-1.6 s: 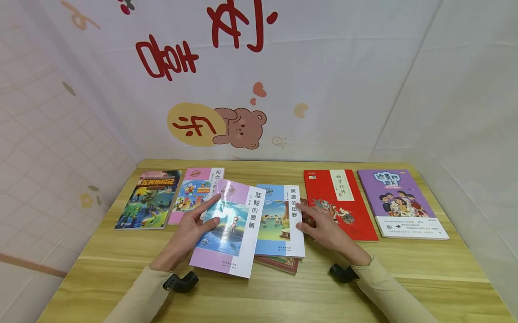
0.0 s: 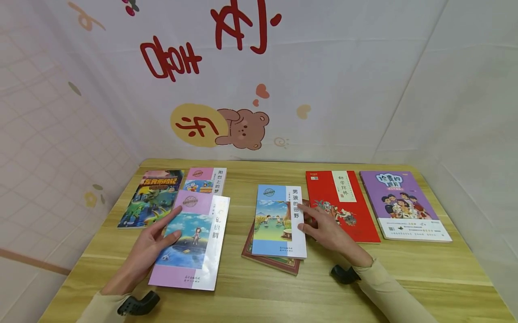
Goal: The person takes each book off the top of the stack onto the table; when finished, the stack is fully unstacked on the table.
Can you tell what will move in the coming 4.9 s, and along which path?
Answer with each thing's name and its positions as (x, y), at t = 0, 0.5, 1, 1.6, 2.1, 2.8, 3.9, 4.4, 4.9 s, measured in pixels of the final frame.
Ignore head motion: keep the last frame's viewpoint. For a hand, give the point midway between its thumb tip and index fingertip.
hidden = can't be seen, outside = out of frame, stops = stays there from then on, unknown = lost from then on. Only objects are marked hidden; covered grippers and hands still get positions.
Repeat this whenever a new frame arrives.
pink book with sea cover: (191, 239) (183, 248) (178, 257) (177, 262) (175, 265) (173, 270) (171, 264) stops
left hand: (178, 220) (170, 228) (166, 238) (167, 246) (166, 252) (163, 254) (226, 213) (248, 213) (259, 216)

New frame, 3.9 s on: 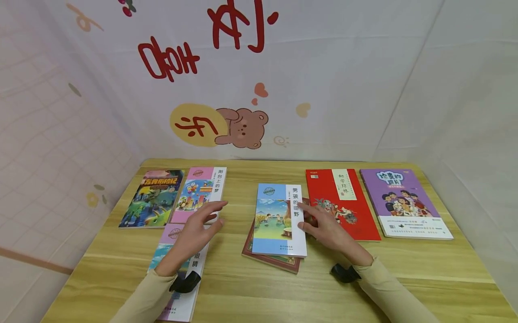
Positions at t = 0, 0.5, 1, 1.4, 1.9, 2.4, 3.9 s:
blue book with field cover: (279, 219) (279, 219) (279, 219) (278, 219) (274, 217) (274, 214) (239, 184)
maroon book with green oval: (276, 261) (276, 261) (276, 261) (276, 261) (276, 261) (276, 261) (276, 230)
left hand: (226, 213) (248, 213) (259, 215) (259, 215) (257, 213) (266, 207) (224, 179)
right hand: (299, 217) (299, 217) (299, 217) (298, 218) (295, 221) (296, 222) (291, 235)

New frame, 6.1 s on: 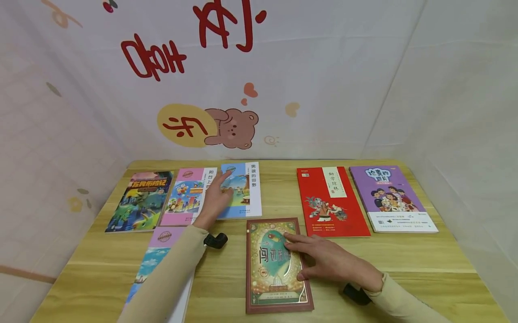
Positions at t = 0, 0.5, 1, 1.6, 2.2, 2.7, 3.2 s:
maroon book with green oval: (277, 262) (276, 262) (276, 263) (277, 262) (279, 262) (259, 262) (243, 264)
left hand: (230, 181) (234, 208) (248, 232) (246, 230) (262, 245) (242, 241) (225, 244)
right hand: (290, 265) (290, 261) (296, 239) stops

